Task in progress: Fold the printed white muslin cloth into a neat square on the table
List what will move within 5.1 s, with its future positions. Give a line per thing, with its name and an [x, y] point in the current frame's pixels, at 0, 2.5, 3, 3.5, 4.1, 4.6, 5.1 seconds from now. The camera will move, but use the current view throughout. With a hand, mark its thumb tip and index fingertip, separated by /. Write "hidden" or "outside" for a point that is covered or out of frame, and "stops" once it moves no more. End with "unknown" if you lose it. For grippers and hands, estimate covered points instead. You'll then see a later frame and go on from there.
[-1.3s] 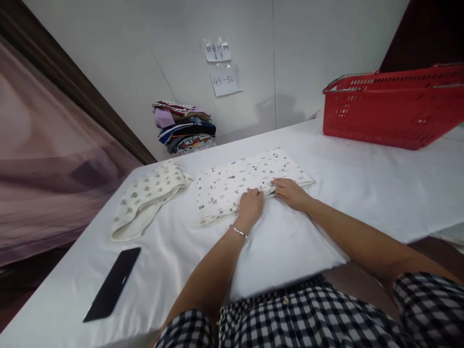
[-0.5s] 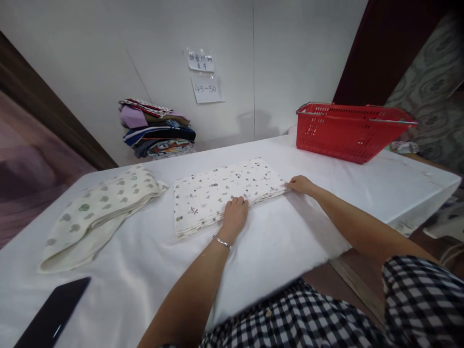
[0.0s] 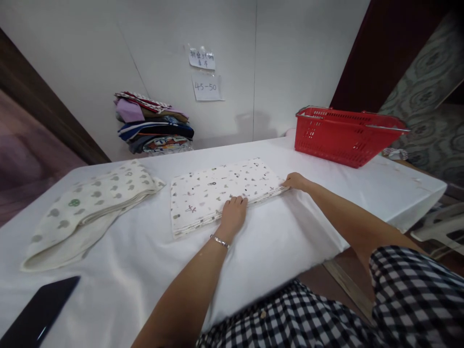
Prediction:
printed white muslin cloth: [223, 191] [237, 190] [230, 189] stops
left hand: [243, 206]/[246, 202] [178, 226]/[173, 235] [178, 224]/[175, 228] [193, 229]/[192, 227] [194, 228]/[193, 230] [191, 228]/[192, 235] [195, 230]/[195, 230]
right hand: [280, 186]/[286, 188] [285, 186]/[290, 190] [261, 193]/[260, 193] [224, 213]/[222, 217] [225, 214]/[223, 218] [224, 216]/[224, 220] [225, 218]/[222, 219]

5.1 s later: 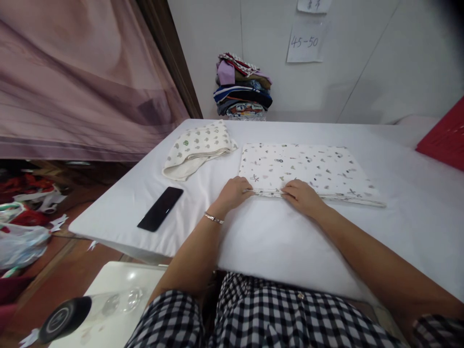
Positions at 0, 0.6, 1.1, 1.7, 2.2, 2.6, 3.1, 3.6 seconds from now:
printed white muslin cloth: [302, 171] [301, 172] [303, 171] [302, 172] [303, 172] [302, 170] [298, 167] [290, 168]
left hand: [254, 193]/[253, 193] [253, 195]/[253, 193] [251, 192]/[252, 192] [247, 191]/[248, 190] [244, 193]/[246, 194] [241, 193]/[244, 192] [272, 193]/[274, 183] [272, 193]/[274, 183]
right hand: [283, 194]/[279, 194] [283, 197]/[280, 195] [283, 194]/[279, 194] [281, 193]/[279, 194] [280, 193]/[278, 194] [278, 192]/[277, 194] [299, 197]/[292, 190] [394, 196]/[388, 200]

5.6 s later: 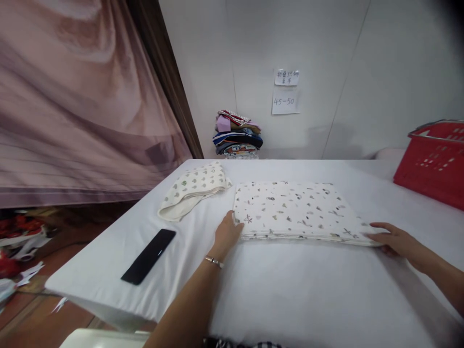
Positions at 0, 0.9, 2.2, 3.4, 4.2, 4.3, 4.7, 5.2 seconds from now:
printed white muslin cloth: [294, 211] [288, 211] [290, 204] [279, 211] [284, 210] [285, 211] [285, 209] [291, 207]

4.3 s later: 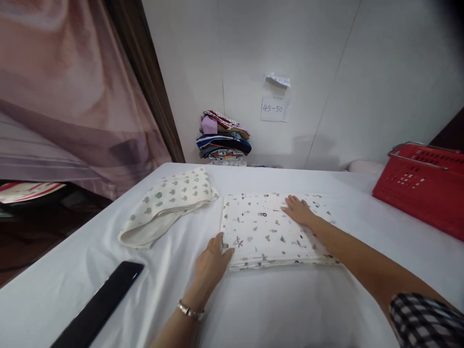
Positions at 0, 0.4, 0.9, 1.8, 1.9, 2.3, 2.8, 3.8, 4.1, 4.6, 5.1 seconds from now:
printed white muslin cloth: [278, 228] [278, 227] [286, 226] [264, 233] [269, 232] [268, 231] [269, 233] [271, 236] stops
left hand: [228, 247]/[221, 235] [228, 248]/[222, 235] [230, 250]/[224, 238] [227, 245]/[226, 244] [227, 245]/[226, 244] [226, 245]/[226, 244] [226, 245]/[224, 245] [228, 241]/[226, 244] [227, 243]/[224, 240] stops
right hand: [281, 206]/[282, 199] [265, 208]/[267, 199] [244, 227]/[243, 215] unknown

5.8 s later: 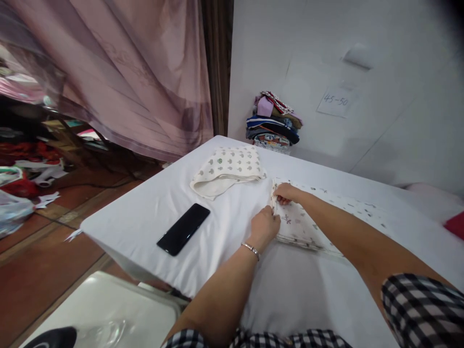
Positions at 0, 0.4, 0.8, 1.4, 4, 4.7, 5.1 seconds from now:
printed white muslin cloth: [320, 220] [319, 222] [317, 225] [315, 223] [373, 227] [368, 226] [367, 226]
left hand: [276, 216]/[273, 215] [274, 218]/[272, 216] [275, 218]/[273, 216] [273, 219]/[273, 216] [406, 236]/[395, 230] [411, 243]/[385, 225] [407, 241]/[384, 224]
right hand: [273, 196]/[275, 199] [276, 189]/[278, 190] [275, 182]/[275, 179] [271, 177]/[270, 176] unknown

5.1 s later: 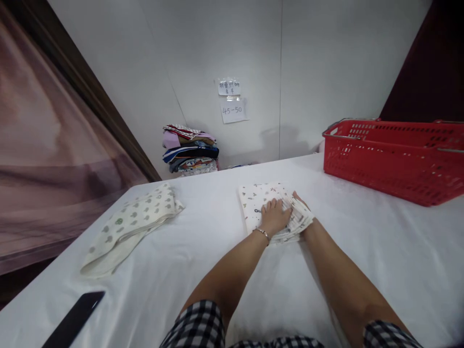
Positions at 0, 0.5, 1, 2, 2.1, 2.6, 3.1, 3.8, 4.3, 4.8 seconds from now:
printed white muslin cloth: [271, 210] [275, 213] [258, 215] [232, 217] [231, 218] [232, 217] stops
left hand: [291, 208]/[282, 200] [260, 205]/[254, 199] [241, 205]/[232, 194] [243, 250]/[243, 240] [242, 250]/[243, 241] [241, 251]/[244, 245] [242, 261]/[246, 251] [194, 239]/[191, 228] [189, 239]/[195, 229] [192, 238]/[195, 236]
right hand: [292, 193]/[275, 204] [290, 203]/[295, 198] [272, 216]/[276, 205] [270, 205]/[266, 197] [269, 204]/[264, 197] [271, 203]/[265, 200] [271, 204]/[264, 201] [229, 264]/[219, 249] [233, 261]/[224, 252] [230, 266]/[220, 256]

